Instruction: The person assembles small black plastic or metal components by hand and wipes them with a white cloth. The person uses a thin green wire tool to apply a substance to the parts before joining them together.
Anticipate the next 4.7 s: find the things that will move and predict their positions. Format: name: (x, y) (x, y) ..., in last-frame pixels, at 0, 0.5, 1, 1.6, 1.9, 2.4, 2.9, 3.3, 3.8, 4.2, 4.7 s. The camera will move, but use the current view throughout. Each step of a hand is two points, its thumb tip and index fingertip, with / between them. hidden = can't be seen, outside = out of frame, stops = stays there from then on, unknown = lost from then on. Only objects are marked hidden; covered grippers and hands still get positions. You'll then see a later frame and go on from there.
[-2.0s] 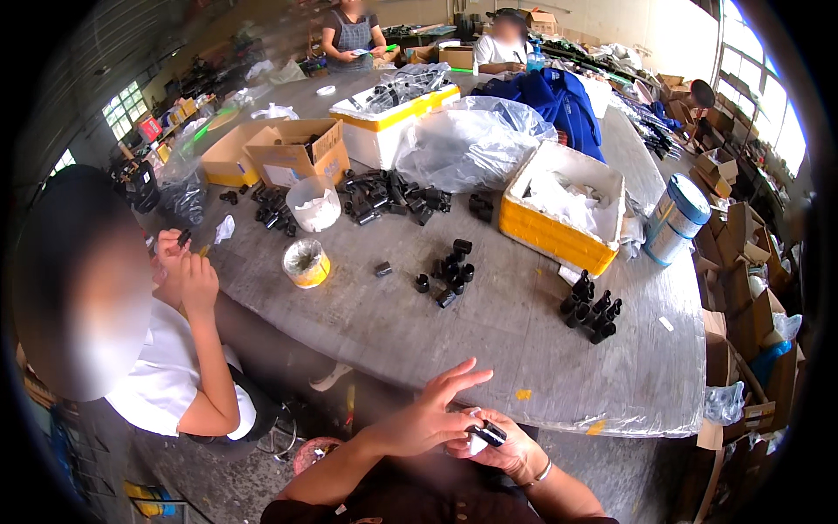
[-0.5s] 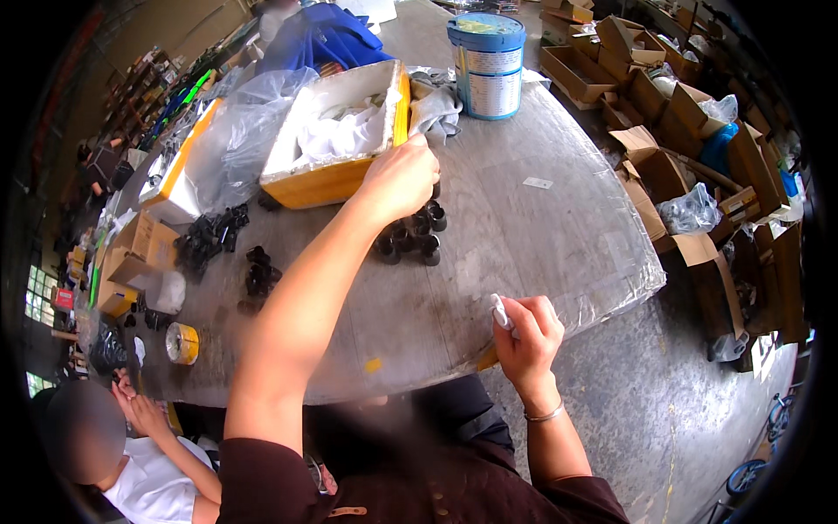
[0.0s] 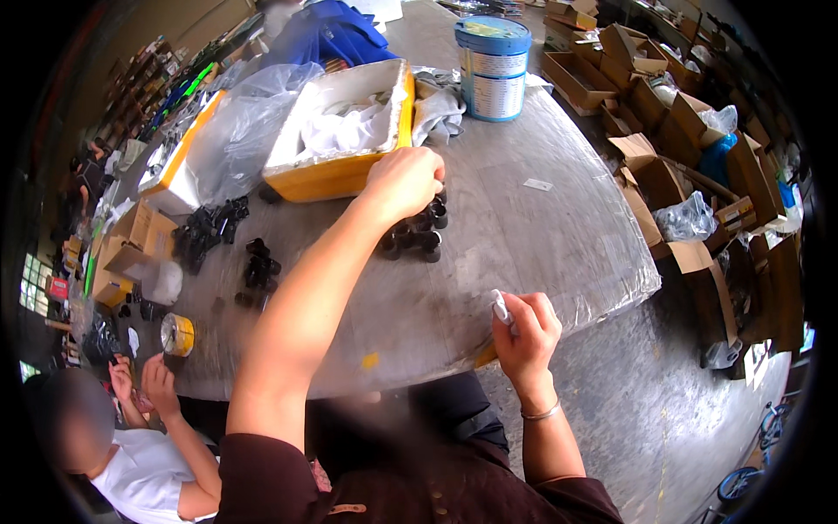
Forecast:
white cloth: (501, 308) (541, 272) (489, 285) stops
short black tube: (219, 305) (219, 305) (219, 305) (226, 301) (212, 320) (215, 350) (207, 378) (194, 406) (186, 400) (188, 406) (185, 408)
left hand: (436, 186)/(434, 176) (306, 328)/(302, 305) (250, 382)/(241, 366) (234, 307)/(223, 285) (228, 326)/(216, 307) (240, 354)/(219, 339) (237, 380)/(217, 370) (222, 407)/(207, 401) stops
right hand: (504, 312)/(506, 297) (526, 283)/(536, 261) (445, 310)/(438, 276) (387, 329)/(369, 305) (378, 330)/(360, 307) (372, 341)/(353, 319) (258, 358)/(231, 339) (182, 335)/(166, 329) (178, 320)/(175, 322) (173, 318)/(171, 319) (182, 320)/(181, 318)

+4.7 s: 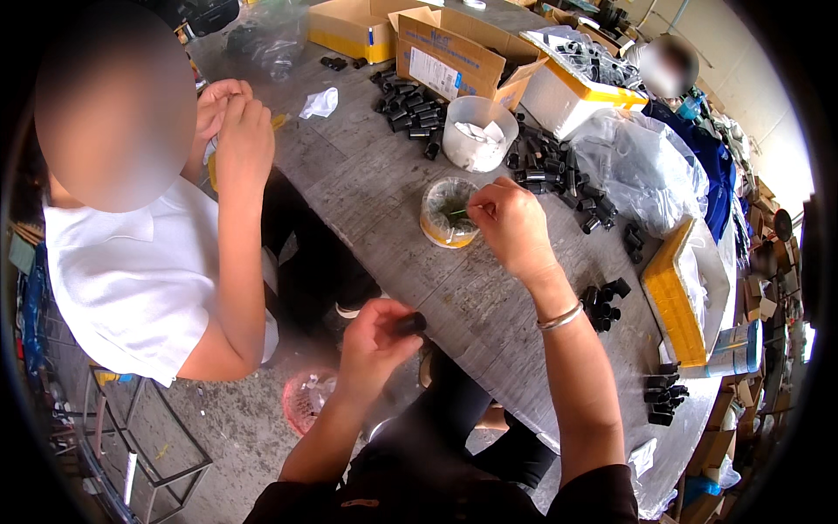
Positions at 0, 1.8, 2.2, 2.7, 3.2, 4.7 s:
short black tube: (410, 324) (594, 247) (610, 265) stops
glossy black metal tube: hidden hidden hidden (508, 211) (386, 331) (406, 319)
thin green wire tool: (460, 212) hidden hidden hidden (457, 208) (471, 198)
left hand: (419, 342)/(404, 312) (563, 226)/(574, 224) (585, 224)/(577, 218) (526, 226)/(517, 190) (401, 346)/(389, 319) (407, 337)/(403, 319)
right hand: (478, 210)/(479, 206) (450, 215)/(459, 205) (457, 219)/(473, 201) (474, 209)/(476, 205) (472, 205)/(479, 207) (490, 199)/(490, 200)

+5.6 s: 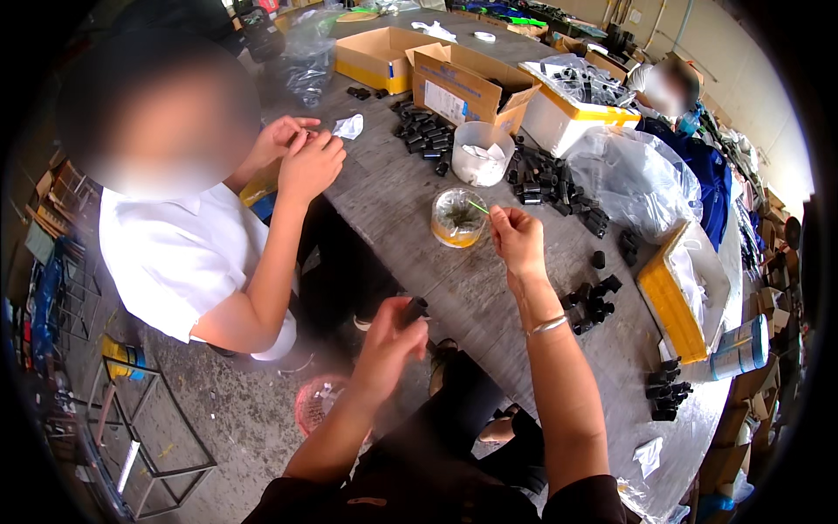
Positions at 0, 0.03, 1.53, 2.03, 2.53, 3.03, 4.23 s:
glossy black metal tube: (414, 310) (413, 313) (447, 343) (441, 340) (444, 341) (445, 345) (447, 351)
thin green wire tool: (479, 207) (479, 208) (472, 354) (469, 352) (466, 354) (470, 355) (473, 356)
left hand: (418, 321)/(418, 309) (419, 322)/(418, 312) (440, 349)/(452, 344) (436, 347)/(441, 339) (431, 344)/(442, 339) (434, 344)/(451, 350) (423, 340)/(454, 373)
right hand: (492, 208)/(487, 221) (491, 208)/(486, 222) (483, 364)/(487, 363) stops

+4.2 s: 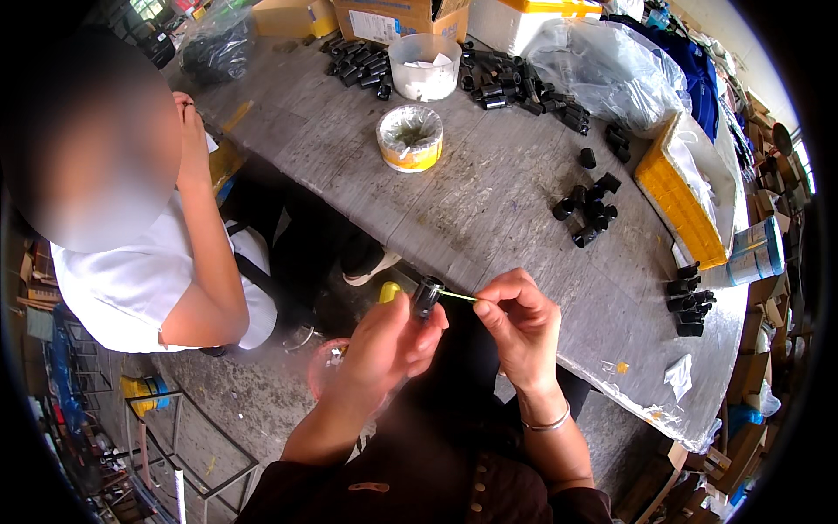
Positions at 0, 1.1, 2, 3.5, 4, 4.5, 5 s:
glossy black metal tube: (426, 296) (429, 290) (422, 302) (419, 292) (406, 285) (337, 326) (299, 351)
thin green wire tool: (458, 296) (454, 294) (457, 299) (453, 296) (451, 296) (429, 128) hidden
left hand: (393, 289)/(440, 320) (419, 305)/(427, 295) (392, 291)/(425, 344) (415, 301)/(400, 295) (403, 298)/(392, 295) (312, 323)/(333, 332) (275, 352)/(308, 360)
right hand: (474, 306)/(481, 298) (471, 305)/(478, 299) (472, 308)/(477, 303) (472, 311)/(478, 306) (472, 308)/(475, 305) (448, 125)/(458, 122) (488, 263)/(496, 234)

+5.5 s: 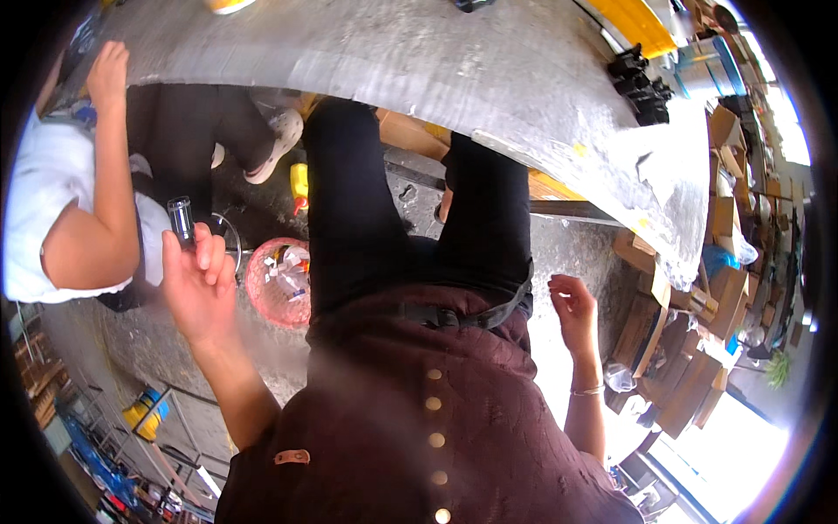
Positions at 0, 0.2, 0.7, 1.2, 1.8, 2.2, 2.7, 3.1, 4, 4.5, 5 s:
glossy black metal tube: (182, 220) (176, 209) (176, 228) (175, 229) (207, 230) (213, 219) (242, 159) (311, 68) (363, 22) (365, 27) (360, 32)
left hand: (161, 235)/(197, 236) (157, 223)/(193, 225) (155, 241)/(191, 240) (156, 244)/(192, 242) (186, 245)/(216, 246) (198, 235)/(225, 240) (226, 175)/(249, 182) (295, 84)/(322, 97) (353, 34)/(370, 51) (353, 38)/(371, 55) (352, 40)/(369, 58)
right hand: (553, 294)/(553, 279) (540, 299)/(533, 273) (575, 260)/(568, 251) (589, 236)/(553, 229) (531, 235)/(514, 221) (536, 225)/(537, 232) (539, 237)/(537, 220) (561, 164)/(561, 162) (558, 178)/(557, 171) stops

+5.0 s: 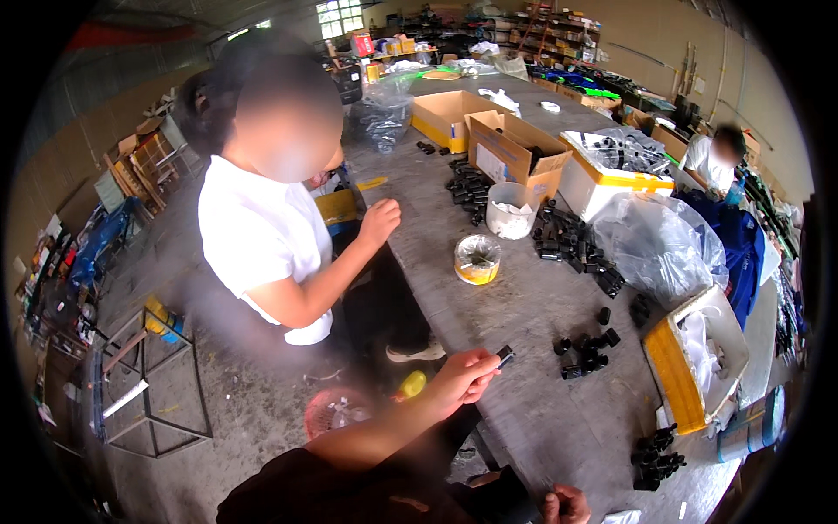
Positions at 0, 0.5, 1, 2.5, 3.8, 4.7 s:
glossy black metal tube: (503, 356) (494, 359) (500, 366) (521, 413) (531, 411) (532, 401)
black plastic sleeve: (572, 372) (572, 372) (570, 371) (546, 428) (553, 429) (547, 422)
left hand: (495, 359)/(496, 373) (483, 360)/(487, 372) (489, 370)/(491, 376) (517, 426)/(530, 404) (525, 425)/(523, 417) (529, 406)/(523, 407)
right hand: (548, 500)/(557, 494) (559, 479)/(571, 467) (583, 388)/(583, 370) (541, 443)/(560, 430) (548, 443)/(568, 426) (546, 438)/(558, 420)

